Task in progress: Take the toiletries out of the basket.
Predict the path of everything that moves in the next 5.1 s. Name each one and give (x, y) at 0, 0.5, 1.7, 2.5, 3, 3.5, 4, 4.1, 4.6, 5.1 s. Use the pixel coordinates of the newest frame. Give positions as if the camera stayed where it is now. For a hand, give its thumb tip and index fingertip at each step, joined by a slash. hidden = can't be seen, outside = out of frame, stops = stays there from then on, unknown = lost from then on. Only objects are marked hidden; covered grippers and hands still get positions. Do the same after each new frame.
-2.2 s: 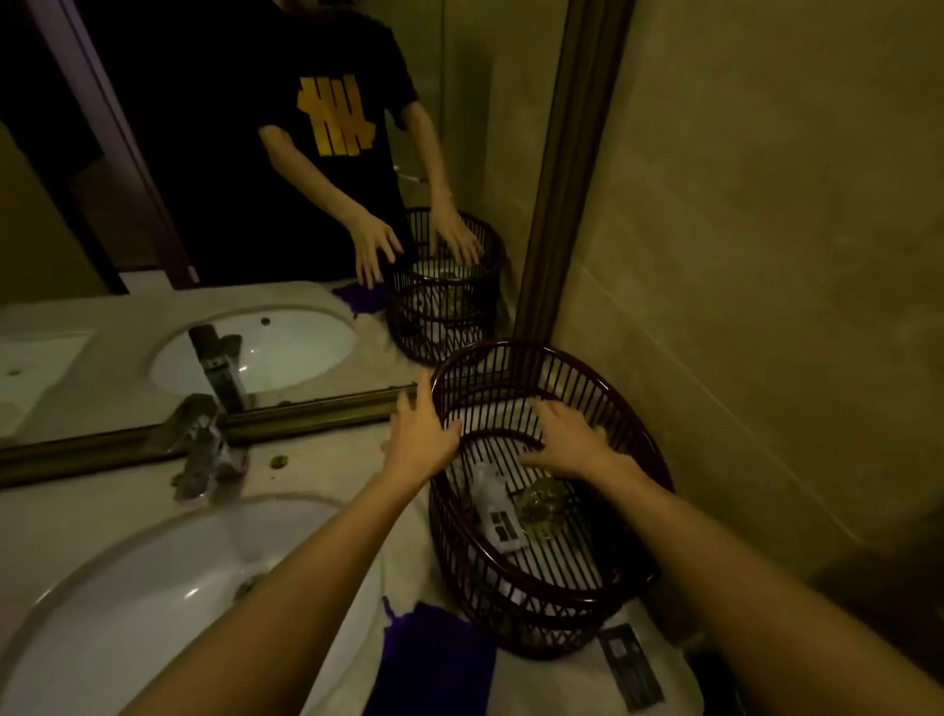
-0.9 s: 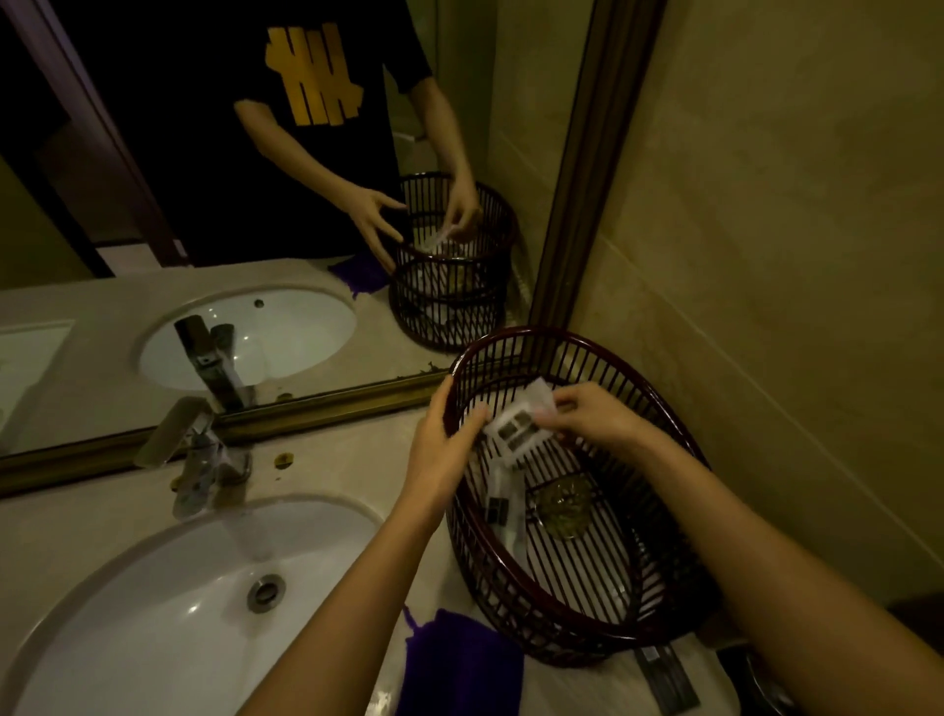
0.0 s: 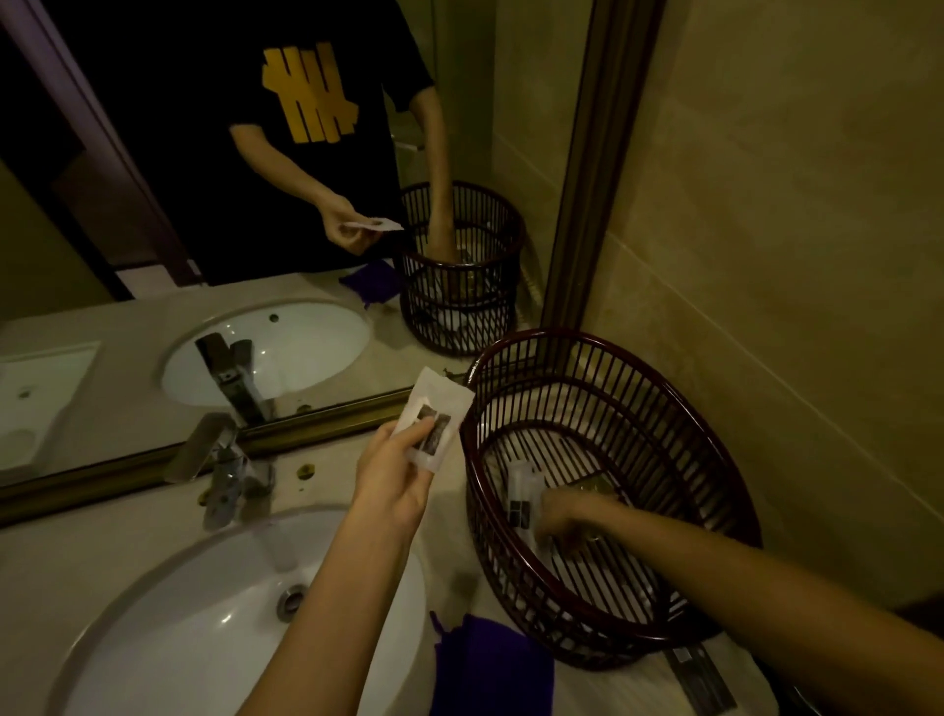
small white sachet with dark label: (434, 419) (410, 412) (479, 386) (448, 401) (448, 400) (473, 398) stops
long white comb packet: (522, 505) (520, 503) (520, 417) (439, 440) (447, 436) (476, 434) (490, 444) (486, 450) (493, 456) (484, 454)
long white toothbrush packet: hidden hidden hidden (496, 484) (505, 469) (545, 385) (461, 426) (457, 427) (472, 434) (465, 432)
left hand: (433, 423)/(426, 413) (426, 420)/(421, 404) (474, 354)/(507, 363) (442, 427)/(460, 401) (449, 413)/(463, 401) (453, 367)/(480, 385) (465, 389)/(495, 389) (459, 394)/(491, 392) (473, 405)/(496, 398) (471, 398)/(494, 394)
right hand: (540, 537)/(544, 532) (538, 532)/(537, 518) (521, 424)/(523, 388) (511, 520)/(499, 499) (511, 505)/(516, 503) (553, 399)/(552, 385) (500, 389)/(497, 379) (544, 395)/(541, 384) unknown

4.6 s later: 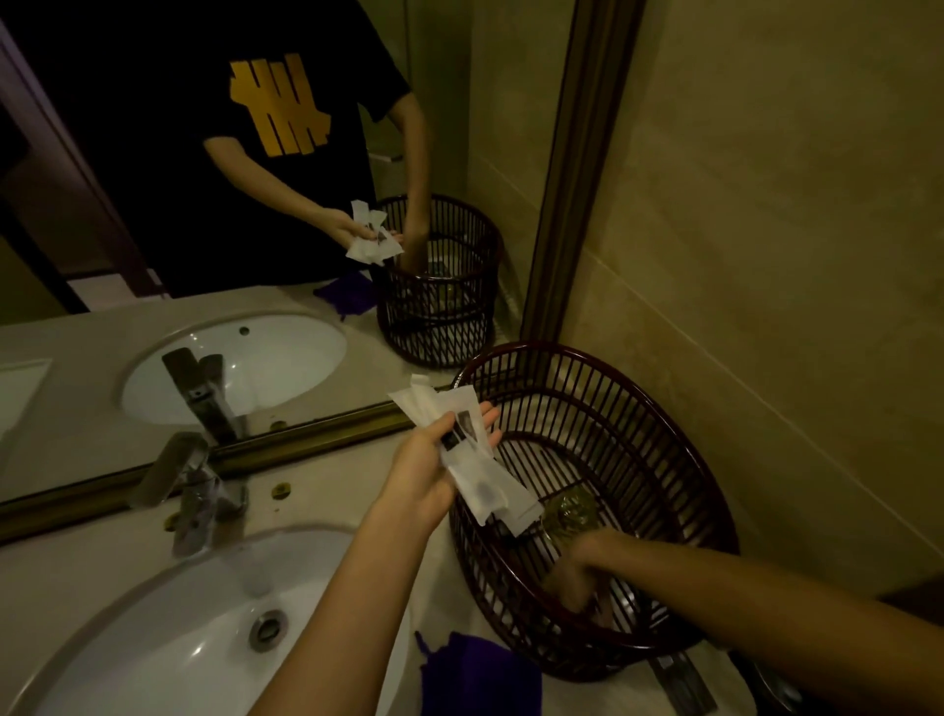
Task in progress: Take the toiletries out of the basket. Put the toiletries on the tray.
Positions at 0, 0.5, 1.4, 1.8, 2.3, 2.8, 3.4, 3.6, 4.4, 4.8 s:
small white sachet with dark label: (463, 415) (462, 413) (467, 416) (469, 417) (452, 419) (413, 427) outside outside outside outside
long white comb packet: (484, 472) (482, 473) (495, 485) (497, 484) (485, 490) (452, 501) outside outside outside outside
long white toothbrush packet: (457, 449) (451, 447) (461, 455) (460, 456) (443, 462) (402, 472) outside outside outside outside
small round wrapped soap: hidden hidden (455, 433) (457, 436) (444, 443) (401, 451) outside outside outside outside
yellow glass cup: (571, 515) (571, 515) (571, 515) (571, 515) (570, 526) (552, 450) outside outside outside outside
left hand: (459, 419)/(481, 412) (457, 413)/(479, 409) (458, 403)/(485, 402) (473, 433)/(484, 421) (461, 436)/(472, 418) (422, 441)/(433, 417) outside outside outside outside

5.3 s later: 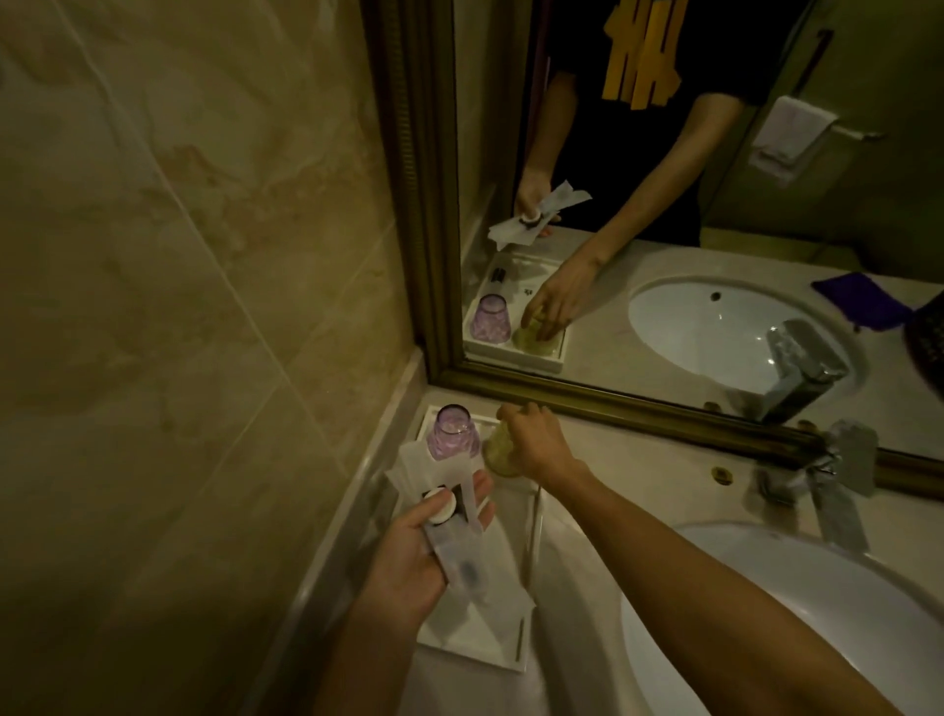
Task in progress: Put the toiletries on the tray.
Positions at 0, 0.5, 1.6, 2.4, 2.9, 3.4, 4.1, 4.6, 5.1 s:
small white sachet with dark label: (460, 483) (475, 467) (466, 455) hidden hidden (414, 491) (407, 513) (378, 538) (384, 537)
long white comb packet: (481, 570) (494, 559) (475, 525) (457, 492) (439, 524) (410, 544) (444, 541) (450, 532) (447, 542)
long white toothbrush packet: (448, 533) (464, 519) (455, 491) (482, 500) (464, 532) (481, 559) stops
small round wrapped soap: (440, 505) (456, 489) (496, 628) (502, 634) stops
left hand: (457, 497)/(472, 475) (467, 464)/(488, 454) (449, 452)/(481, 450) (469, 460)/(495, 465) (438, 472)/(463, 471) (402, 482)/(423, 481) (416, 498)/(435, 494) (371, 533)/(395, 527) (375, 532)/(398, 529)
right hand: (506, 448)/(503, 412) (510, 426)/(513, 403) (497, 647)/(501, 635) (467, 549)/(496, 560) (474, 576)/(487, 593) (485, 595)/(482, 613) (446, 604)/(448, 614) (446, 580)/(452, 565) (445, 595)/(452, 569)

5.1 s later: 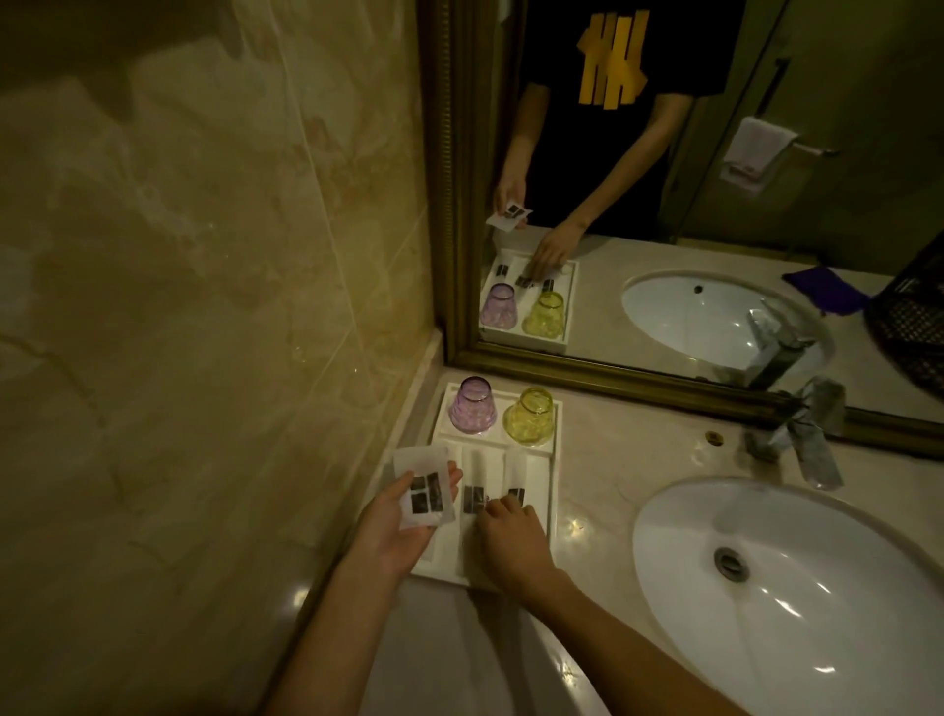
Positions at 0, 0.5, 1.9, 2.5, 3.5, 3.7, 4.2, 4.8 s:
small white sachet with dark label: (423, 486) (447, 481) (528, 490) stops
long white toothbrush packet: (515, 486) (515, 486) (495, 490) (496, 495) (494, 506) stops
left hand: (419, 476)/(437, 476) (443, 468)/(464, 464) (474, 593)/(495, 542) (450, 569)/(456, 515) (477, 592)/(494, 555) (484, 592)/(498, 560) (480, 588)/(490, 579) (483, 568)/(493, 534)
right hand: (477, 540)/(481, 520) (495, 497)/(488, 501) (537, 499)/(538, 477) (492, 546)/(492, 496) (547, 544)/(536, 537) (535, 561)/(531, 555) (542, 562)/(539, 555) (540, 557)/(528, 528)

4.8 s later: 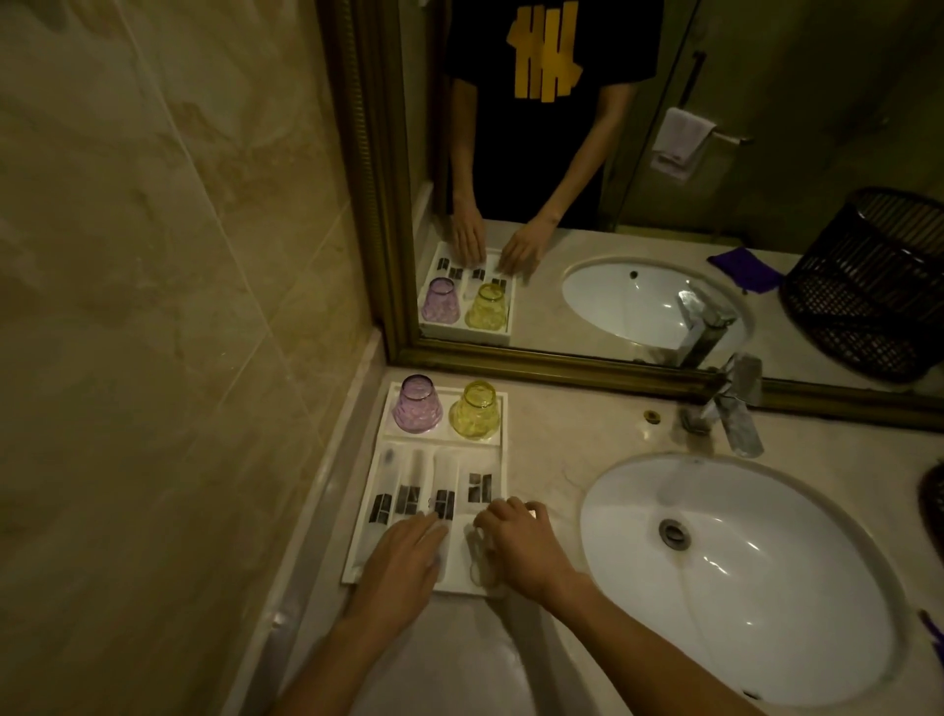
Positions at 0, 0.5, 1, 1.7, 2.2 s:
left hand: (435, 569)/(443, 533) (438, 556)/(443, 520) (441, 548)/(440, 507) (442, 543)/(432, 496) (446, 560)/(438, 514)
right hand: (491, 550)/(478, 523) (490, 483)/(483, 450) (478, 415)/(475, 384) (467, 511)/(464, 476) (476, 528)/(478, 481)

